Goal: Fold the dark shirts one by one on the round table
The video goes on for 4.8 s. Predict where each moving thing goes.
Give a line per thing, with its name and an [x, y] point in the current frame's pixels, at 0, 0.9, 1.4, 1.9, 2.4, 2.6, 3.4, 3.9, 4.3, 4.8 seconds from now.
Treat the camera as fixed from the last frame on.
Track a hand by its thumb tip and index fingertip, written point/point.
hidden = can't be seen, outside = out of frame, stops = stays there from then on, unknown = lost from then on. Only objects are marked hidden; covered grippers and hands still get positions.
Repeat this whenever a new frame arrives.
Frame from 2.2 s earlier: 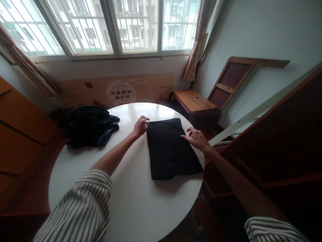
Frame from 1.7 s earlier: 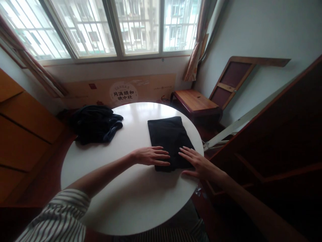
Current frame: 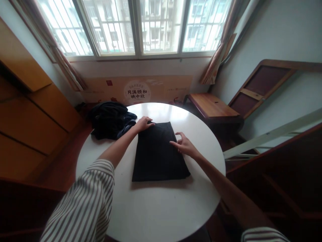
left hand: [155, 125]/[154, 123] [167, 119]/[165, 118] [169, 122]/[166, 122] [170, 124]/[169, 125] [154, 177]/[159, 173] [147, 176]/[157, 172] [148, 170]/[148, 170] [148, 172]/[155, 170] [154, 177]/[157, 177] [171, 178]/[177, 174]
right hand: [170, 142]/[174, 136] [168, 144]/[174, 145] [176, 165]/[184, 163] [177, 157]/[186, 165] [175, 174]/[185, 175] [180, 173]/[183, 173] [177, 176]/[173, 173] [175, 175]/[173, 176] [181, 169]/[183, 173] [166, 123]/[167, 125]

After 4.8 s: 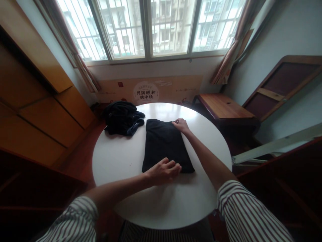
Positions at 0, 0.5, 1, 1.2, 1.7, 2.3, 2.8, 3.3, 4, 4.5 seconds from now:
left hand: [175, 172]/[181, 169] [183, 177]/[184, 176] [145, 173]/[144, 171] [146, 171]/[143, 173] [144, 177]/[143, 180] [176, 166]/[181, 159] [179, 166]/[184, 161] [184, 176]/[189, 171] [156, 133]/[160, 128] [171, 128]/[172, 124]
right hand: [173, 122]/[174, 123] [175, 120]/[176, 121] [152, 119]/[154, 119] [147, 122]/[149, 121] [147, 121]/[147, 120] [172, 124]/[177, 124] [169, 123]/[174, 125] [174, 120]/[175, 120] [165, 187]/[154, 172] [167, 198]/[154, 179]

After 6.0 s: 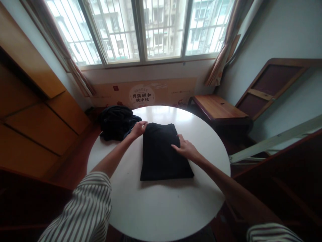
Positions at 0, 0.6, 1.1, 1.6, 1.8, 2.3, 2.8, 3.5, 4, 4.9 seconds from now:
left hand: [149, 124]/[150, 124] [147, 122]/[147, 123] [165, 138]/[165, 139] [171, 153]/[172, 151] [172, 154]/[172, 152] [185, 172]/[181, 164] [187, 175]/[181, 174] [181, 176]/[182, 174] [180, 182]/[188, 167] [182, 163]/[181, 150]
right hand: [173, 145]/[177, 136] [182, 165]/[180, 155] [169, 125]/[172, 129] [165, 127]/[167, 126] [167, 123]/[168, 123] [166, 123]/[170, 123] [166, 121]/[167, 120] [167, 122]/[168, 121] [168, 123]/[169, 122] [163, 127]/[161, 125]

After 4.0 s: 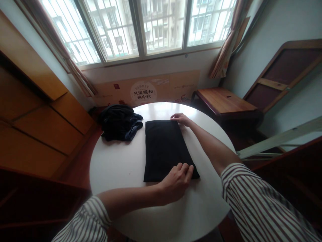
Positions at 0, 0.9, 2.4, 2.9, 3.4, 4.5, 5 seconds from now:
folded black shirt: [168, 149] [168, 150] [206, 140] stops
black polo shirt with striped sleeves: [119, 120] [119, 120] [119, 120] [119, 120] [117, 121] [161, 136] [160, 139]
left hand: [184, 182]/[192, 167] [186, 163]/[184, 149] unknown
right hand: [170, 120]/[171, 119] [165, 125]/[163, 123] [206, 125]/[207, 123] [183, 124]/[185, 118] [164, 139]/[163, 133] unknown

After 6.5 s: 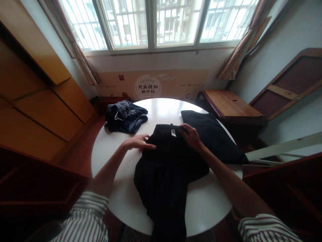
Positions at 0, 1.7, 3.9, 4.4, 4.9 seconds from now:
black polo shirt with striped sleeves: [166, 169] [169, 155] [166, 171] [168, 164] [163, 149]
left hand: [152, 148]/[153, 143] [142, 171]/[145, 161] [151, 142]/[157, 146] [128, 130]/[123, 132] [148, 103]/[146, 104]

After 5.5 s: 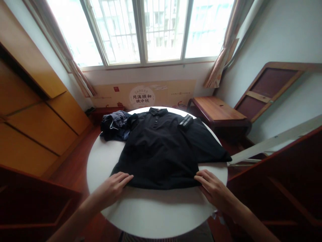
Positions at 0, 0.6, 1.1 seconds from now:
black polo shirt with striped sleeves: [158, 149] [163, 162] [161, 159]
left hand: [121, 184]/[134, 177] [121, 198]/[135, 195] [109, 201]/[121, 196]
right hand: [201, 182]/[194, 181] [233, 196]/[212, 188] [214, 193]/[215, 201]

